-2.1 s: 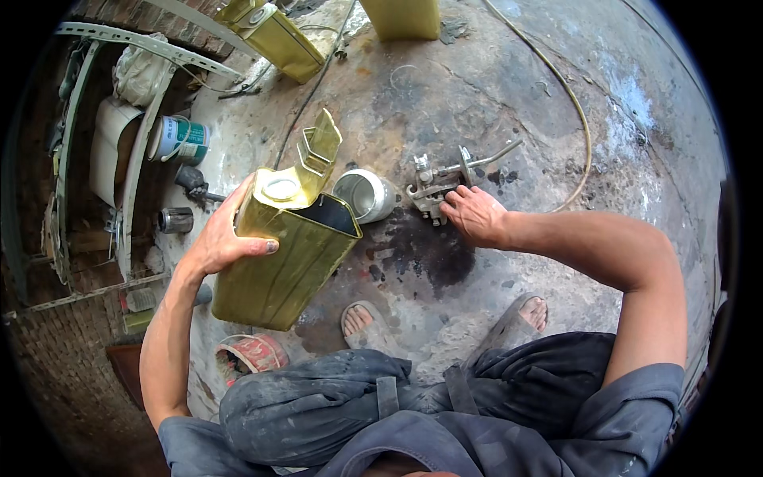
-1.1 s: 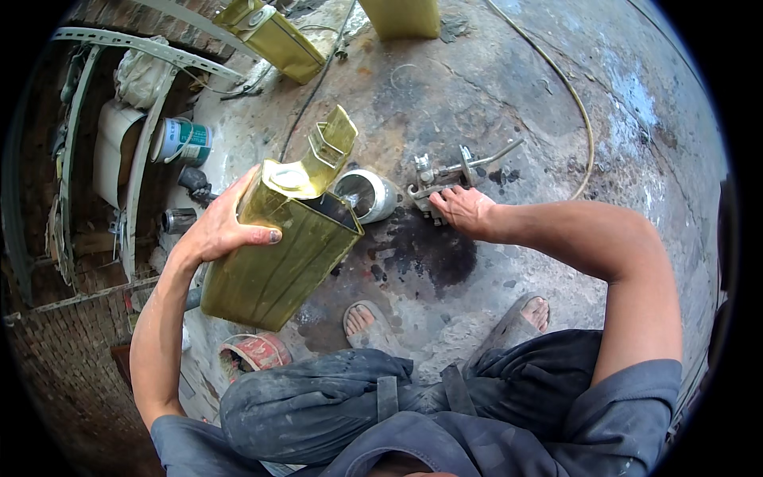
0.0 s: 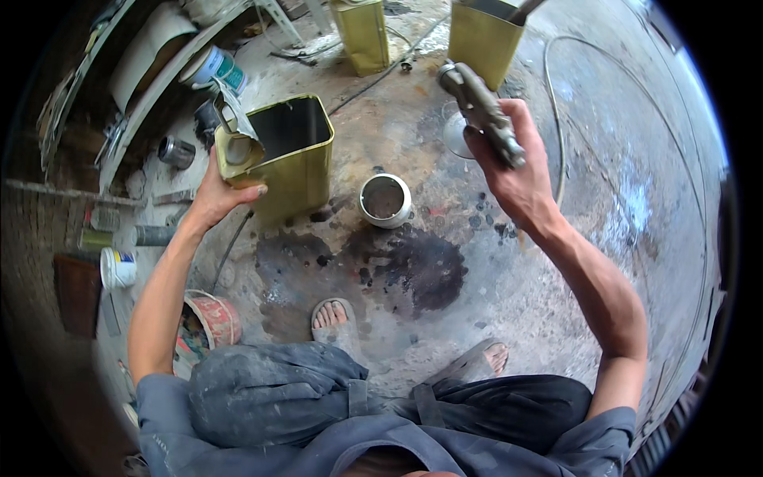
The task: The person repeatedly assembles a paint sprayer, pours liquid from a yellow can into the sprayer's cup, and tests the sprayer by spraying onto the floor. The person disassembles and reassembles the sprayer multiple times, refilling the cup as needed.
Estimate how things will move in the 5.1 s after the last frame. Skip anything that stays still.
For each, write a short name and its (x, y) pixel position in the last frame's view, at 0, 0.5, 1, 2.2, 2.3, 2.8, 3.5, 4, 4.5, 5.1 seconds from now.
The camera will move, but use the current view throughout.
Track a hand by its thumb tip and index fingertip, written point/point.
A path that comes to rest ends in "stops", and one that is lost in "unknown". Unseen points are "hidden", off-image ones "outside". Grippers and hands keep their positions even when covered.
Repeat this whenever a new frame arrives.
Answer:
metal spray gun: (479, 113) (418, 152) (427, 151) (430, 222) (445, 224) (415, 222) (385, 210) (420, 253) (492, 251) (488, 260)
silver sprayer cup: (385, 200) (385, 200) (385, 200) (385, 200) (385, 200) (385, 200) (378, 209) (379, 251) (407, 249) (403, 266)
left hand: (262, 190)/(239, 139) (276, 193)/(253, 173) (339, 275)/(335, 253) (425, 276)/(427, 255) (424, 276)/(426, 256) (415, 277)/(420, 262) (365, 210)/(376, 208) (376, 209)/(423, 233) (379, 226)/(426, 226) (388, 228)/(433, 253)
right hand: (468, 139)/(485, 118) (414, 191)/(423, 158) (427, 192)/(434, 163) (440, 226)/(418, 176) (425, 229)/(403, 172) (392, 229)/(365, 187) (385, 219)/(358, 184) (404, 283)/(367, 220) (428, 218)/(409, 199) (425, 245)/(404, 231)

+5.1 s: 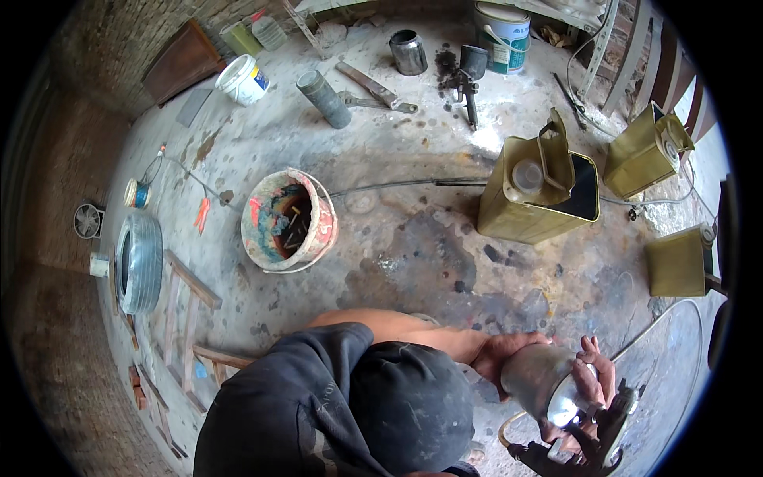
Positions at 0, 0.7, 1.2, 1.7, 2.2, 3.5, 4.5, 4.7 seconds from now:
metal spray gun: (590, 435) (600, 455) (604, 445) (586, 421) (584, 425) (590, 393) (586, 381) (591, 376)
silver sprayer cup: (540, 379) (557, 373) (557, 368) (560, 353) (549, 371) (573, 403) (563, 397) (568, 395)
left hand: (550, 336)/(551, 381) (555, 333)/(557, 369) (548, 317)/(559, 358) (543, 318)/(557, 345) (536, 334)/(546, 364) (455, 437)/(453, 436) (451, 441)/(446, 439) (450, 442)/(447, 438)
right hand: (562, 379)/(571, 364) (548, 415)/(594, 360) (550, 409)/(590, 351) (545, 383)/(591, 339) (540, 394)/(576, 352) (577, 400)/(602, 378) (576, 387)/(590, 364) (581, 382)/(595, 361)

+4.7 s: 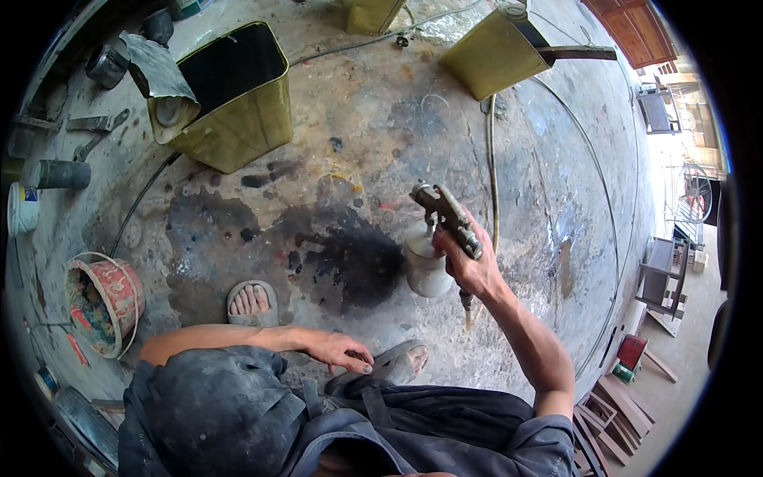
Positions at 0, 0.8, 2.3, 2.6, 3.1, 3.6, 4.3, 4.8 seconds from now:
metal spray gun: (448, 221) (455, 224) (452, 230) (439, 241) (444, 236) (453, 227) (451, 226) (461, 220)
silver sprayer cup: (427, 264) (434, 262) (441, 253) (430, 260) (431, 259) (439, 251) stops
right hand: (439, 235)/(441, 203) (445, 239)/(448, 205) (444, 246)/(452, 200) (431, 258)/(434, 212) (435, 254)/(439, 207) (444, 243)/(451, 199) (443, 242)/(449, 199) (449, 237)/(456, 197)

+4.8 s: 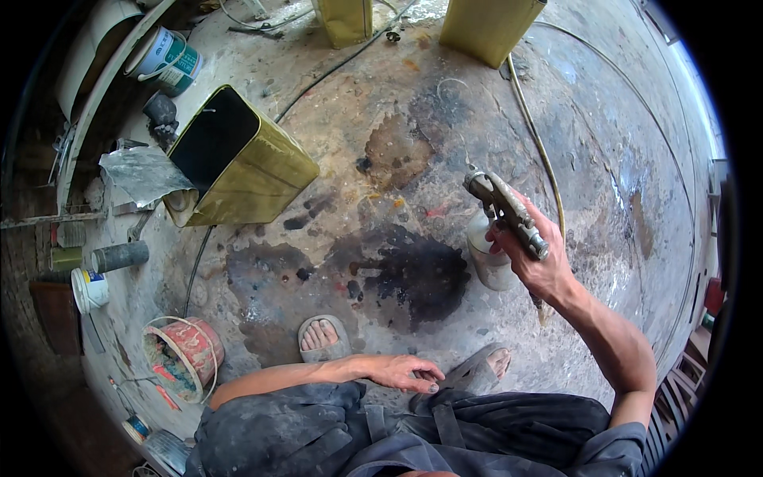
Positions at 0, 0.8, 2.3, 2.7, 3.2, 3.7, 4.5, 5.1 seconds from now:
metal spray gun: (505, 213) (536, 253) (567, 344) (562, 353) (567, 346) (559, 362) (563, 355) (618, 302)
silver sprayer cup: (491, 254) (519, 273) (564, 340) (559, 345) (562, 343) (557, 350) (560, 345) (581, 302)
left hand: (432, 389)/(440, 378) (428, 390)/(441, 379) (414, 377)/(422, 367) (414, 377)/(422, 368) (415, 378)/(423, 368) (414, 378)/(420, 368) (415, 379)/(421, 369) (422, 374)/(426, 361)
right hand: (496, 237)/(495, 189) (527, 277)/(528, 224) (560, 366)/(566, 326) (556, 374)/(561, 334) (560, 368)/(565, 328) (552, 384)/(555, 343) (555, 377)/(561, 335) (608, 322)/(617, 277)

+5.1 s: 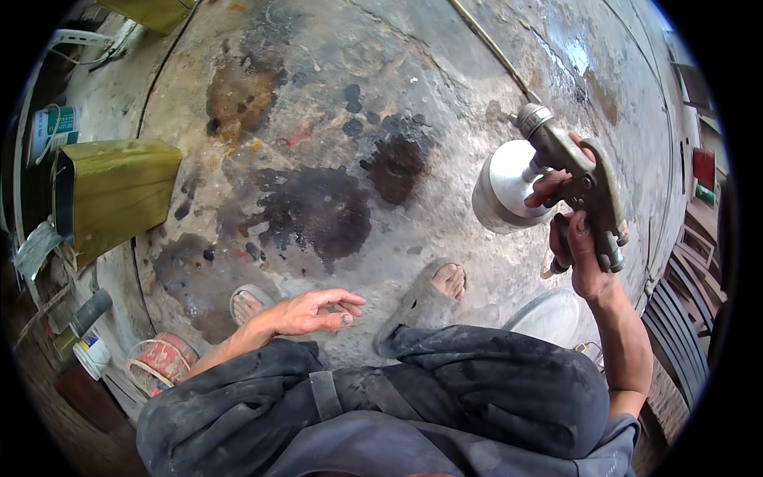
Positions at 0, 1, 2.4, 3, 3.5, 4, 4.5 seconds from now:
metal spray gun: (575, 179) (560, 163) (312, 179) (306, 424) hidden hidden (466, 78)
silver sprayer cup: (510, 191) (491, 198) (225, 220) (293, 265) (251, 237) (262, 234) (247, 241)
left hand: (349, 322)/(362, 303) (343, 286)/(366, 262) (198, 188)/(260, 163) (249, 220)/(312, 227) (199, 199)/(243, 200) (205, 198)/(259, 192) (192, 205)/(238, 196)
right hand: (563, 214)/(562, 142) (540, 196)/(534, 121) (234, 266)/(166, 160) (241, 412)/(153, 326) (221, 464)/(64, 299) (223, 463)/(89, 233) (426, 118)/(416, 62)

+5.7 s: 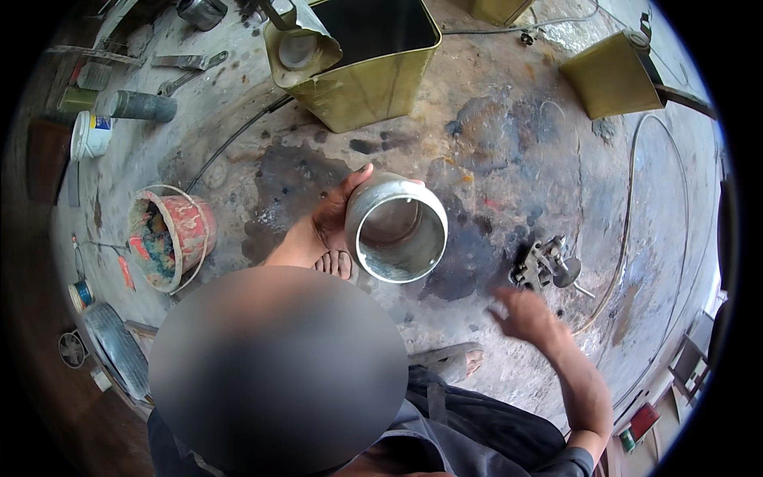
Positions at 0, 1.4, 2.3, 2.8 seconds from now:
silver sprayer cup: (396, 228) (341, 217) (339, 223) (277, 224)
left hand: (369, 161)/(420, 189) (289, 149)/(363, 157) (286, 156)/(357, 159) (165, 57)/(334, 76)
right hand: (496, 313)/(500, 293) (450, 403)/(436, 401) (502, 459)/(503, 413) (507, 472)/(504, 462)

